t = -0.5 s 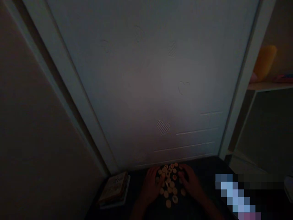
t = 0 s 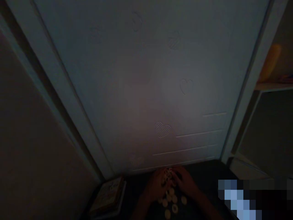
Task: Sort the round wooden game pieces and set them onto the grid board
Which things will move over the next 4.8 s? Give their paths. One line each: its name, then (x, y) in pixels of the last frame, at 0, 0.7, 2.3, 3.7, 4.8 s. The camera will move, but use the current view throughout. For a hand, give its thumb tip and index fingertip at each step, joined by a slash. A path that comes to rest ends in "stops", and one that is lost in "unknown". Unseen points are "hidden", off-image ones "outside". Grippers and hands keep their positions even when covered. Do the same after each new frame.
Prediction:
pile of round wooden game pieces: (170, 193) (171, 193) (170, 207) (165, 207) (169, 205)
left hand: (170, 182)/(169, 169) (167, 181)/(170, 175) outside/(152, 214) (146, 206)/(147, 196) (146, 205)/(148, 197)
right hand: (173, 173)/(171, 170) (174, 174)/(168, 176) outside/(185, 210) (175, 197)/(173, 193) (190, 194)/(186, 186)

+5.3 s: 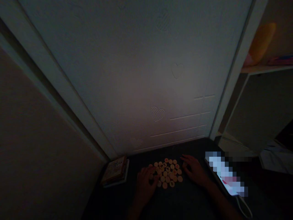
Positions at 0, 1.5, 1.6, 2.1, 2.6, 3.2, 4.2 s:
left hand: (156, 176)/(156, 169) (162, 162)/(163, 156) (161, 164)/(162, 157) (155, 170)/(154, 160) (159, 175)/(156, 161) (168, 187)/(161, 159) (163, 189)/(159, 163)
right hand: (184, 166)/(181, 159) (186, 162)/(184, 160) (186, 161)/(184, 160) (173, 178)/(172, 177) (191, 182)/(189, 170) (173, 183)/(170, 160) (174, 175)/(173, 159)

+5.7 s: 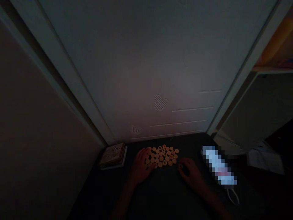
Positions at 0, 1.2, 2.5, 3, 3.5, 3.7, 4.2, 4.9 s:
round wooden piece with dark character: (174, 161) (175, 162) (181, 166) stops
round wooden piece with dark character: (177, 151) (177, 151) (177, 151) (177, 152) (185, 147) (184, 148) (182, 151) (184, 165)
left hand: (153, 163)/(150, 149) (147, 169)/(147, 161) (148, 163)/(148, 153) (145, 170)/(144, 168) (145, 169)/(143, 167) (144, 169)/(143, 167) (142, 167)/(141, 167) (140, 166)/(141, 166)
right hand: (181, 170)/(179, 164) (177, 166)/(175, 160) (181, 154)/(176, 151) (179, 154)/(176, 152) (188, 147)/(185, 144) (188, 147)/(186, 145) (184, 151)/(183, 149) (184, 164)/(184, 165)

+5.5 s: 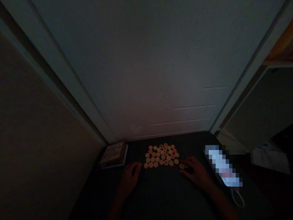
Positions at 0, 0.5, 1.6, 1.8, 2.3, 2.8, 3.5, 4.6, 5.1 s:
round wooden piece with dark character: (146, 166) (146, 166) (146, 166) (146, 166) (146, 166) (137, 163) (140, 167) (145, 170) (147, 175)
left hand: (140, 165)/(142, 165) (141, 166)/(142, 165) (142, 166)/(142, 165) (144, 168)/(143, 165) (146, 170)/(145, 165) (138, 166)/(138, 161) (140, 165)/(141, 161) (146, 173)/(145, 167) (148, 178)/(149, 173)
right hand: (182, 172)/(181, 164) (182, 173)/(180, 168) (184, 174)/(181, 168) (183, 174)/(181, 168) (187, 165)/(184, 162) (189, 163)/(186, 159) stops

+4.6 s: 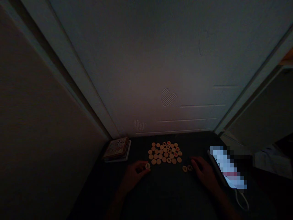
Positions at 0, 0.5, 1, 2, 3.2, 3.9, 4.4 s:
round wooden piece with dark character: (147, 166) (150, 171) stops
round wooden piece with red character: (176, 145) (176, 145) (176, 145) (179, 142) (193, 150) stops
left hand: (149, 169)/(148, 163) (151, 174)/(151, 169) (151, 175)/(151, 168) (143, 163)/(144, 160) stops
right hand: (192, 162)/(190, 158) (193, 162)/(190, 158) (191, 158)/(188, 156) (179, 142)/(176, 140) (193, 151)/(192, 147) (192, 150)/(191, 148) (191, 152)/(189, 148)

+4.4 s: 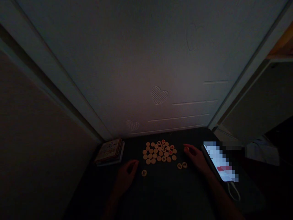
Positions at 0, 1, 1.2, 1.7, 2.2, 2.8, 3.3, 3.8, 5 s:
round wooden piece with red character: (187, 149) (183, 151) (184, 149) (185, 153) (178, 165) stops
round wooden game piece: (145, 157) (145, 157) (145, 157) (145, 157) (145, 157) (145, 157) (145, 157) (145, 157) (137, 157)
right hand: (185, 150)/(184, 146) (184, 150)/(182, 148) (184, 151)/(182, 146) (184, 156)/(183, 151) (180, 170)/(176, 163) (178, 171)/(174, 168) (179, 172)/(175, 166) (177, 171)/(175, 164) (189, 154)/(186, 155)

